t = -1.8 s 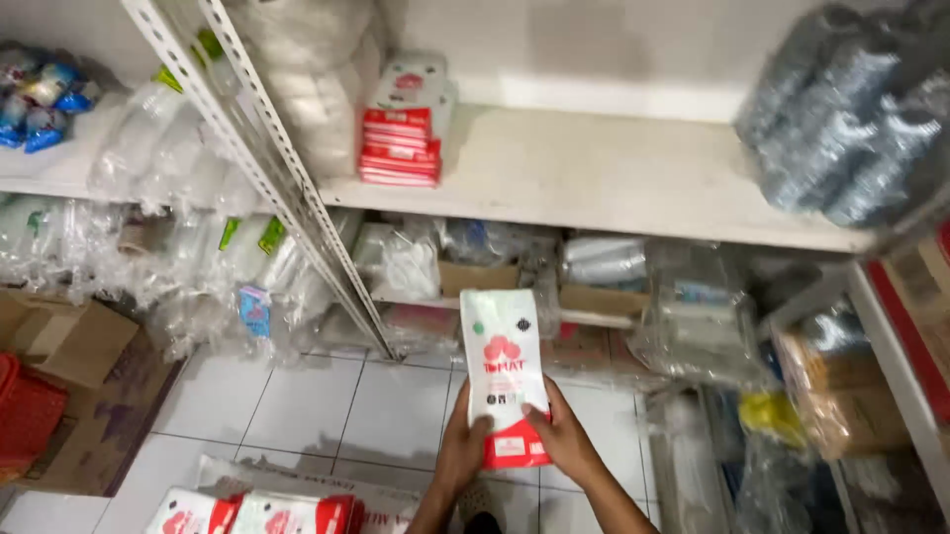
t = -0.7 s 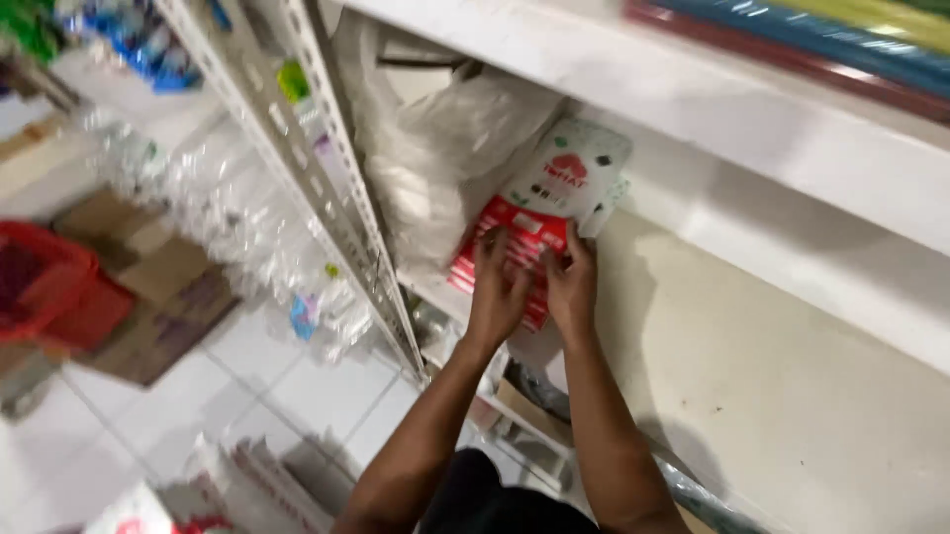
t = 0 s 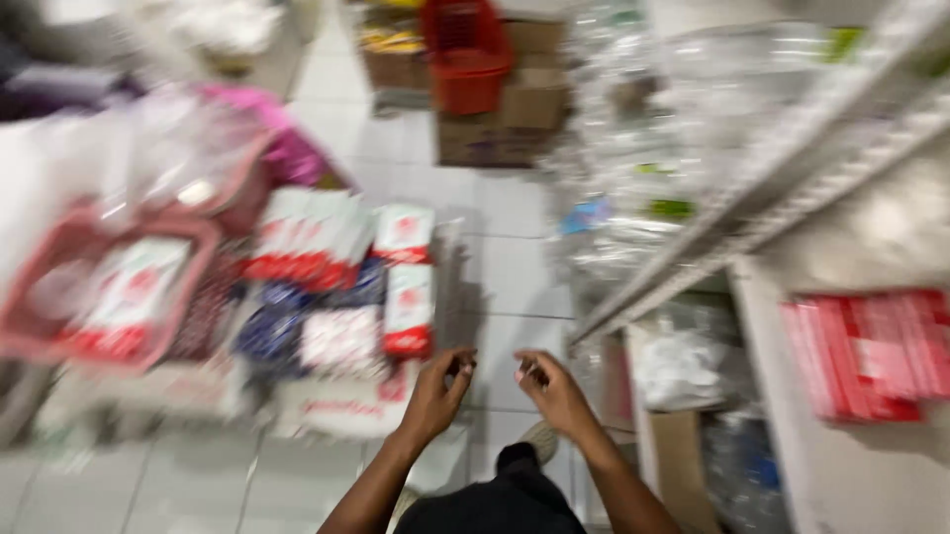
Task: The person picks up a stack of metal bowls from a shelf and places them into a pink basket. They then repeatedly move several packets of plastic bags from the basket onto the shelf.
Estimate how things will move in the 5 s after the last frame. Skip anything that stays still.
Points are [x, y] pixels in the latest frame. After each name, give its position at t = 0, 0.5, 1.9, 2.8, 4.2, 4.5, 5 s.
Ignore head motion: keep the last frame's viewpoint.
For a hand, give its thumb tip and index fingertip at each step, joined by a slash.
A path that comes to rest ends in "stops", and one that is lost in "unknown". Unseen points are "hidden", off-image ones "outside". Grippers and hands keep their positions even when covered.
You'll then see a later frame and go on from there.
white and red TOMAT plastic bag packet: hidden [102, 290] [102, 290] [100, 284] [298, 513] [437, 498] [745, 424]
left hand: [471, 368]/[473, 351] outside [32, 277]/[25, 255] [95, 302]/[100, 288] [305, 469]/[345, 431] [441, 468]/[490, 427] [642, 409]/[704, 362]
right hand: [516, 375]/[513, 358] [184, 477]/[181, 456] [91, 327]/[102, 321] [91, 308]/[110, 304] outside/[334, 520] [447, 530]/[473, 515] [736, 466]/[749, 451]

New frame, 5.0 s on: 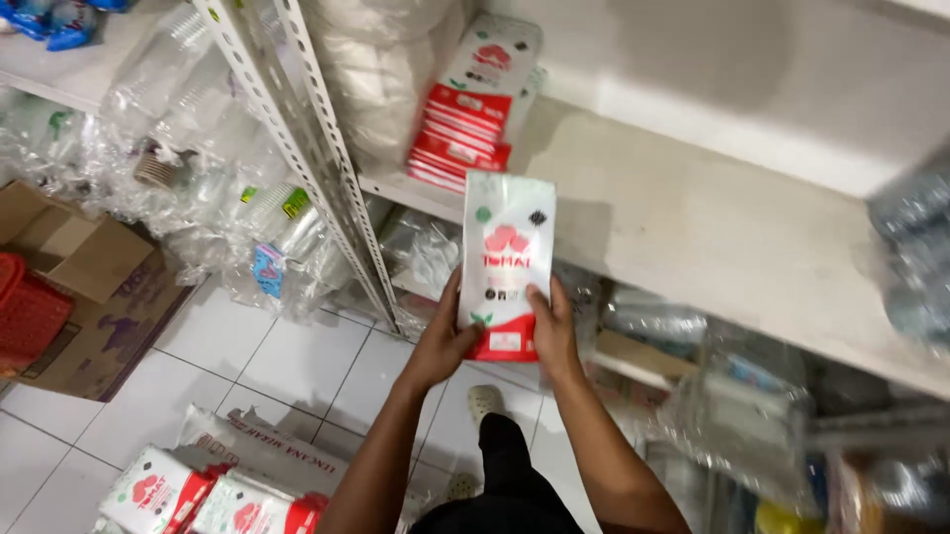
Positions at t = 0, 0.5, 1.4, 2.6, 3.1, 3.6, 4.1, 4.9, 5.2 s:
white and red TOMAT plastic bag packet: [506, 267] [540, 39] [501, 46] stops
left hand: [474, 327]/[459, 266] [491, 155]/[460, 127] outside outside outside outside outside outside outside
right hand: [530, 285]/[526, 271] [513, 143]/[519, 117] [400, 496]/[385, 490] outside outside outside outside outside outside

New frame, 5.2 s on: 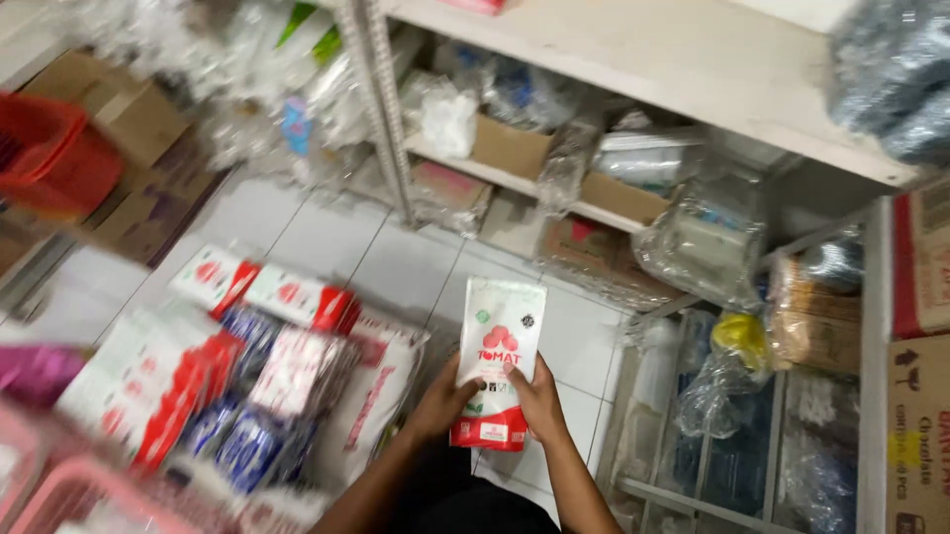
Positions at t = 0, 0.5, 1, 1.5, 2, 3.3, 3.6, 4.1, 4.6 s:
white and red TOMAT plastic bag packet: [497, 362] [531, 131] outside outside outside hidden hidden hidden hidden
left hand: [477, 380]/[473, 349] [507, 146]/[511, 122] [514, 11]/outside outside outside outside outside outside outside
right hand: [506, 363]/[506, 346] [539, 166]/[549, 142] outside outside outside [266, 523]/outside outside outside outside

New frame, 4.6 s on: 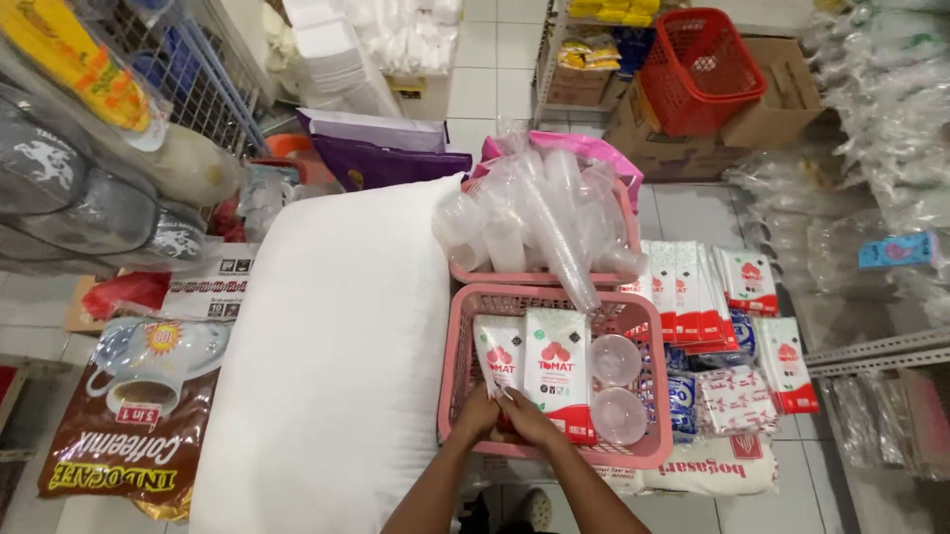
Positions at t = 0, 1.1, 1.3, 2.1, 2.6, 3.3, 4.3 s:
white and red TOMAT plastic bag packet: [500, 368] outside outside outside outside outside hidden
left hand: [501, 395]/[505, 389] outside outside outside outside outside outside
right hand: [499, 396]/[497, 395] outside outside outside outside outside outside/[793, 532]

